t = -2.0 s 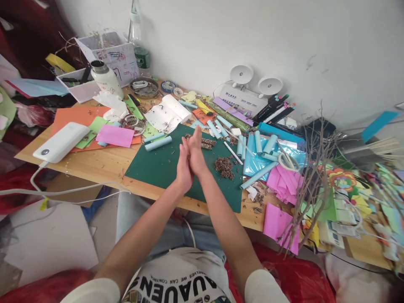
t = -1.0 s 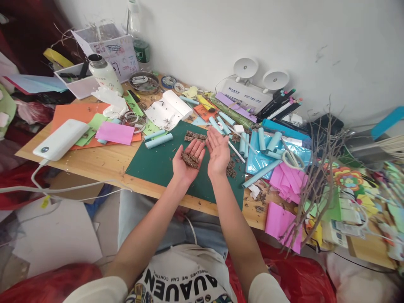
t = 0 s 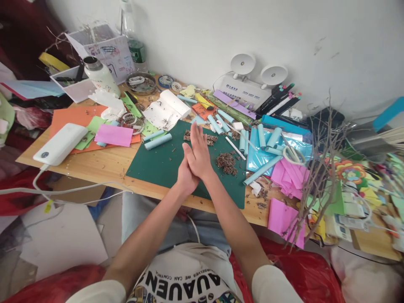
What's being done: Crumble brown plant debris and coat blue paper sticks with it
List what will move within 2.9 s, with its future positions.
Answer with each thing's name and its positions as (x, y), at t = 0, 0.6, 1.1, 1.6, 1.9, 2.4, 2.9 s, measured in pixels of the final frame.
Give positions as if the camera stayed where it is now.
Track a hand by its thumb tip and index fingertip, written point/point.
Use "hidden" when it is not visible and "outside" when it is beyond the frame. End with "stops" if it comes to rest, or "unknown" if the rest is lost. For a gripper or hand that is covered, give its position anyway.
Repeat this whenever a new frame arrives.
left hand: (185, 147)/(197, 139) (182, 145)/(198, 138) (196, 159)/(200, 149) unknown
right hand: (183, 147)/(192, 125) (191, 154)/(197, 131) (212, 144)/(208, 123) (171, 152)/(170, 132) (175, 160)/(173, 140) (178, 159)/(179, 137) (178, 152)/(183, 129)

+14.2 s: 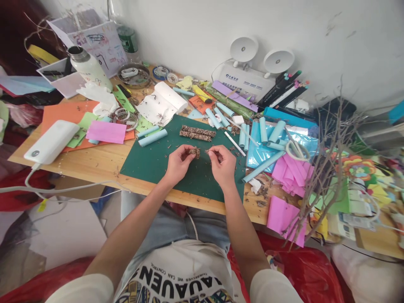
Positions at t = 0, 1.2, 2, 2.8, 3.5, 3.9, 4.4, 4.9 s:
clump of brown dried plant debris: (194, 152) (193, 151) (185, 147) (168, 143) (209, 160) (220, 158) (193, 150) (192, 152)
left hand: (196, 155)/(195, 151) (194, 152)/(191, 148) (186, 148)/(184, 144) (171, 145)/(168, 141) (205, 164)/(207, 155) (217, 162)/(222, 156) (198, 151)/(201, 147) (197, 153)/(198, 148)
right hand: (210, 151)/(207, 154) (211, 151)/(209, 151) (202, 151)/(198, 148) (178, 174)/(180, 159) (239, 150)/(235, 145) (238, 153)/(229, 150) (226, 165)/(223, 159) (234, 155)/(229, 151)

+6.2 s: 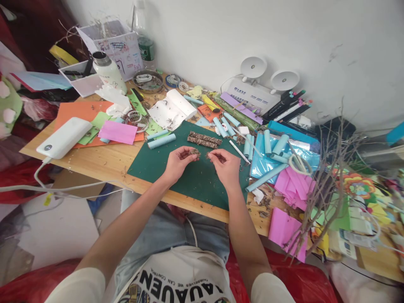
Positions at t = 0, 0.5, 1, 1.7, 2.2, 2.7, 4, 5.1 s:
clump of brown dried plant debris: (193, 154) (211, 153) (212, 155) (209, 155) (213, 158) (212, 157) (213, 159) (212, 160)
left hand: (198, 156)/(195, 152) (217, 158)/(216, 151) (219, 159)/(215, 153) (218, 160)/(212, 154) (220, 164)/(214, 155) (218, 161)/(215, 157) stops
right hand: (211, 154)/(209, 155) (221, 157)/(221, 153) (224, 158)/(225, 157) (227, 159)/(226, 158) (221, 157)/(217, 156) (220, 160)/(216, 158) (227, 157)/(223, 156) (223, 159)/(219, 160)

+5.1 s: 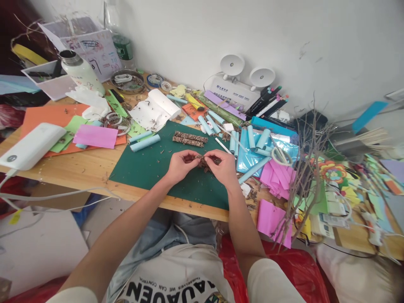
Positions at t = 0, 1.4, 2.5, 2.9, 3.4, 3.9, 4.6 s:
right hand: (208, 157)/(204, 158) (208, 156)/(204, 157) (209, 155)/(207, 155) (204, 159)/(201, 158) (208, 158)/(206, 148) (205, 157)/(202, 160) (204, 158)/(202, 158)

